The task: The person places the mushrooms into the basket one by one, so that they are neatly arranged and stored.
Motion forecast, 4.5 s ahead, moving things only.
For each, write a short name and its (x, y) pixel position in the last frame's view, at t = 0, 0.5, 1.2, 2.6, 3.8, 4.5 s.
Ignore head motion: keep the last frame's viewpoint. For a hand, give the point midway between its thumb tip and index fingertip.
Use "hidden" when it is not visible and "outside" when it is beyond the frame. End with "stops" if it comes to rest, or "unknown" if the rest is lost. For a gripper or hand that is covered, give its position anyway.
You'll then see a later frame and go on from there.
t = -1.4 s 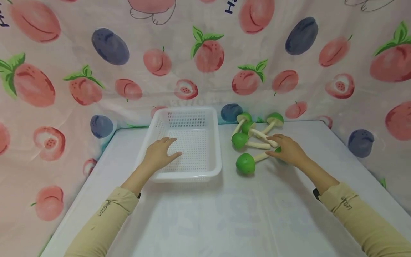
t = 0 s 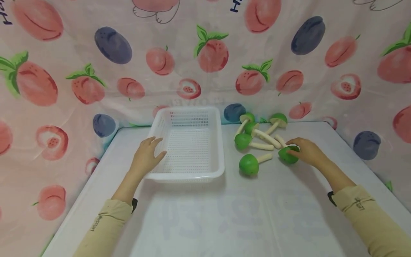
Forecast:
green-capped toy mushroom: (286, 151) (285, 151) (287, 150) (272, 138) (220, 130) (200, 126)
right hand: (287, 148) (287, 153) (291, 149) (279, 135) (226, 127) (206, 124)

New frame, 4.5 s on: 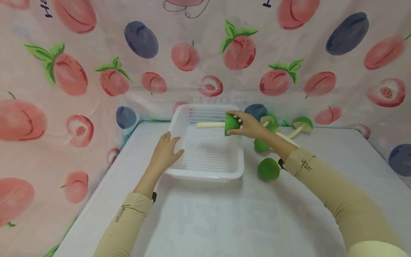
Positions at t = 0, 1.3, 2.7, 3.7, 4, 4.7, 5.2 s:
green-capped toy mushroom: (223, 125) (204, 120) (209, 126) stops
right hand: (228, 123) (207, 117) (214, 124) (215, 125) (211, 124) (205, 113) (209, 107)

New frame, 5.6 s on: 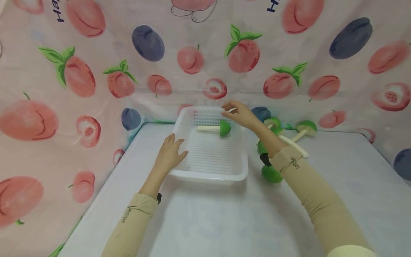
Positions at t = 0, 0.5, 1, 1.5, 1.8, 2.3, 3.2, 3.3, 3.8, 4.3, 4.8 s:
green-capped toy mushroom: (274, 173) (274, 173) (274, 173) (274, 173) (274, 173) (285, 168) (283, 167) (282, 167) (281, 161) (270, 149) (256, 142)
right hand: (223, 111) (238, 126) (266, 144) (289, 162) (292, 166) (286, 168) (285, 167) (285, 167) (284, 162) (271, 150) (258, 143)

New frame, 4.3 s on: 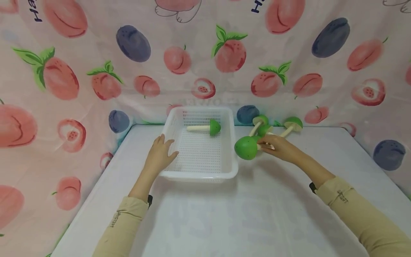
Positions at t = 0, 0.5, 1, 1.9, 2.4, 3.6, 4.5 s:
green-capped toy mushroom: (254, 147) (240, 140) (223, 130) (196, 101) (186, 103) (186, 126) (189, 132)
right hand: (260, 148) (246, 141) (232, 132) (208, 107) (197, 109) (198, 130) (200, 133)

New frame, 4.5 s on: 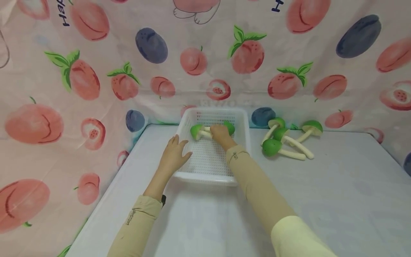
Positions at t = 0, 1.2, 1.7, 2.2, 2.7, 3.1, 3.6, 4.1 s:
right hand: (214, 134) (214, 131) (208, 127) (208, 120) (215, 117) (225, 118) (247, 120) (271, 127)

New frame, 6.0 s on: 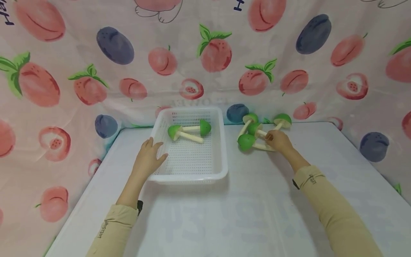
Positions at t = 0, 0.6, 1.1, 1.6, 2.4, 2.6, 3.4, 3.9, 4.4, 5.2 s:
green-capped toy mushroom: (261, 132) (261, 133) (259, 131) (258, 131) (259, 128) (259, 126) (253, 119) (251, 119) (250, 117) (241, 120)
right hand: (267, 140) (270, 134) (262, 131) (261, 131) (262, 127) (263, 125) (259, 114) (257, 110) (255, 113) (247, 112)

